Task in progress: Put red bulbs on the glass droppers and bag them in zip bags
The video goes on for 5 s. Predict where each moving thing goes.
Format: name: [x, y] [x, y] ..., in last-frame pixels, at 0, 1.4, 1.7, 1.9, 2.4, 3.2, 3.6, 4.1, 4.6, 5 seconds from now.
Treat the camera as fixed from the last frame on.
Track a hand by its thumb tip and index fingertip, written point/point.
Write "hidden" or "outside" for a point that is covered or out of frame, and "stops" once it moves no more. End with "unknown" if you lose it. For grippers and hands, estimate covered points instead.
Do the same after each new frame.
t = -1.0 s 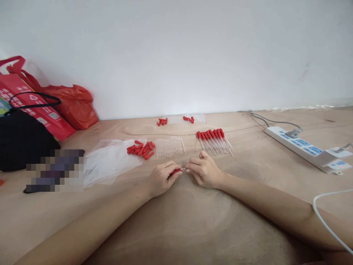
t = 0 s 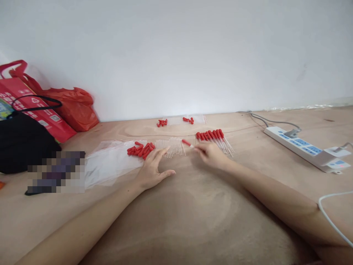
red rubber bulb: [186, 143] hidden hidden hidden [197, 137] stops
red rubber bulb: hidden hidden [151, 152] [164, 160] [175, 164] [174, 172] [174, 173] [175, 174] [197, 130] [204, 132]
glass dropper tube: hidden hidden hidden [187, 141] [185, 163] [185, 170] [185, 173] [184, 173] [203, 138] [207, 140]
left hand: [174, 169]/[173, 151] [153, 154]/[148, 153] [155, 153]/[152, 154] [165, 160]/[165, 161] [175, 167]/[178, 165] [180, 172]/[181, 174] [181, 175]/[181, 176] [181, 174]/[181, 176] [173, 167]/[173, 156] [173, 167]/[174, 162]
right hand: [197, 150]/[193, 152] [184, 145]/[185, 141] unknown

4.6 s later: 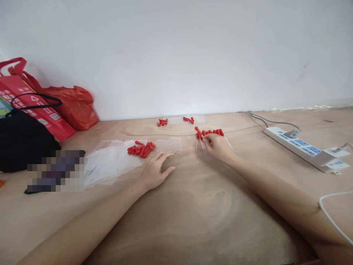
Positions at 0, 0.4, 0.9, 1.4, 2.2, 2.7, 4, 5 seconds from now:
red rubber bulb: [198, 136] [198, 136] [198, 136] [198, 136] [181, 138] [194, 139] hidden [195, 138]
glass dropper tube: [196, 146] [196, 146] [196, 146] [196, 146] [182, 146] [197, 145] hidden [199, 147]
red rubber bulb: [197, 130] [205, 131] hidden hidden hidden hidden hidden hidden
red rubber bulb: hidden hidden hidden hidden hidden hidden [162, 151] [178, 166]
glass dropper tube: hidden hidden hidden hidden hidden hidden [187, 141] [187, 166]
left hand: [173, 167]/[174, 155] [173, 167]/[174, 161] [173, 167]/[174, 163] [174, 167]/[174, 163] [173, 167]/[174, 163] [173, 167]/[174, 164] [160, 154]/[158, 153] [179, 167]/[180, 168]
right hand: [205, 142]/[202, 144] [209, 140]/[208, 144] [204, 140]/[203, 142] [208, 141]/[207, 142] [184, 145]/[186, 147] [198, 148]/[200, 148] [187, 144]/[186, 139] [195, 168]/[190, 167]

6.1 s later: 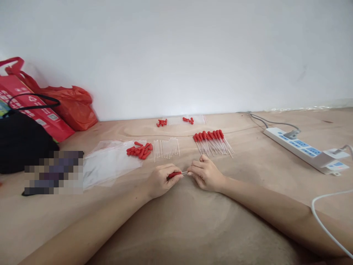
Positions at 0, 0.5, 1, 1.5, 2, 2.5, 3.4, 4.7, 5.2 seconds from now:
red rubber bulb: [175, 174] [174, 173] [179, 144] [190, 137] stops
glass dropper tube: [186, 173] [184, 172] [189, 150] [193, 145] [195, 148] stops
red rubber bulb: hidden hidden hidden hidden hidden hidden [177, 169] [176, 178] [175, 167]
glass dropper tube: hidden hidden hidden hidden hidden [175, 147] [189, 166] [186, 176] [185, 167]
left hand: [182, 175]/[181, 177] [182, 174]/[182, 177] [172, 164]/[168, 157] [171, 169]/[168, 171] [152, 153]/[148, 154] [149, 152]/[147, 154] [178, 171]/[180, 171] [182, 177]/[181, 179] [176, 169]/[177, 163]
right hand: [190, 173]/[187, 175] [186, 172]/[187, 177] [192, 153]/[188, 153] [193, 144]/[193, 143] [178, 146]/[179, 141] [177, 145]/[178, 140] [195, 170]/[189, 167] [186, 175]/[188, 179] [190, 167]/[185, 166]

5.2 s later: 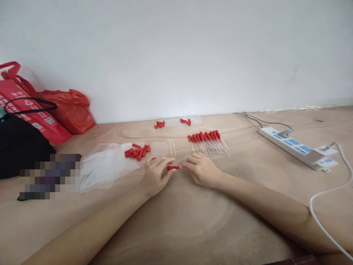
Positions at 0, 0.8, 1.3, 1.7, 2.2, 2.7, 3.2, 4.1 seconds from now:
red rubber bulb: [190, 138] [190, 138] [190, 138] [190, 138] [190, 138] [174, 142] [186, 138] [187, 140]
glass dropper tube: [193, 148] [193, 148] [193, 148] [193, 148] [193, 148] [179, 148] [187, 146] [189, 149]
red rubber bulb: [173, 168] [199, 134] [203, 133] hidden hidden hidden hidden hidden
glass dropper tube: [183, 167] [202, 142] [206, 141] hidden hidden hidden hidden hidden
left hand: [174, 169]/[175, 163] [171, 170]/[172, 163] [171, 170]/[172, 165] [171, 170]/[172, 166] [171, 170]/[172, 166] [171, 170]/[171, 166] [171, 170]/[172, 167] [147, 152]/[142, 150]
right hand: [188, 167]/[183, 167] [202, 142]/[200, 143] [205, 141]/[204, 142] [209, 141]/[211, 144] [207, 142]/[210, 142] [182, 146]/[184, 142] [191, 146]/[190, 142] unknown

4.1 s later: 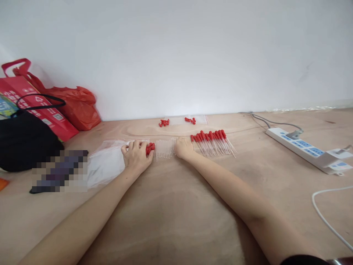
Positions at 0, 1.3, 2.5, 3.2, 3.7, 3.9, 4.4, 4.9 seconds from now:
red rubber bulb: hidden [164, 164] [181, 166] [179, 174] [178, 176] [177, 171] [213, 135] [210, 134]
glass dropper tube: hidden [198, 155] [190, 166] [189, 172] [188, 175] [186, 170] [216, 143] [213, 143]
left hand: [152, 150]/[148, 147] [162, 165]/[159, 167] [182, 168]/[185, 169] [185, 175]/[185, 177] [186, 176]/[185, 179] [182, 173]/[183, 172] [176, 169]/[177, 162] [176, 169]/[177, 165]

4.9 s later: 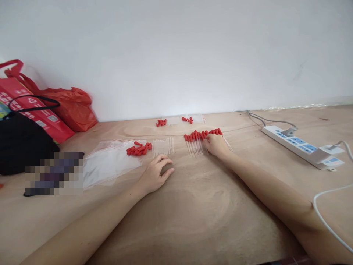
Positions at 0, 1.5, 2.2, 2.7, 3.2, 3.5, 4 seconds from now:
red rubber bulb: [186, 138] [175, 140] hidden hidden [181, 139] stops
glass dropper tube: [189, 147] [179, 148] hidden hidden [183, 149] stops
red rubber bulb: hidden hidden hidden [135, 153] [155, 163] [169, 171] [170, 167]
glass dropper tube: hidden hidden hidden [170, 146] [185, 146] [194, 159] [186, 167]
left hand: [172, 168]/[173, 165] [170, 170]/[171, 168] [167, 165]/[167, 165] [141, 150]/[138, 149] [153, 161]/[156, 161] [164, 172]/[169, 174] [173, 168]/[175, 171]
right hand: [206, 140]/[206, 143] [178, 146]/[181, 146] [176, 143]/[180, 144] [172, 145]/[175, 144] [186, 147]/[185, 148] [201, 162]/[198, 162] [192, 169]/[188, 168]

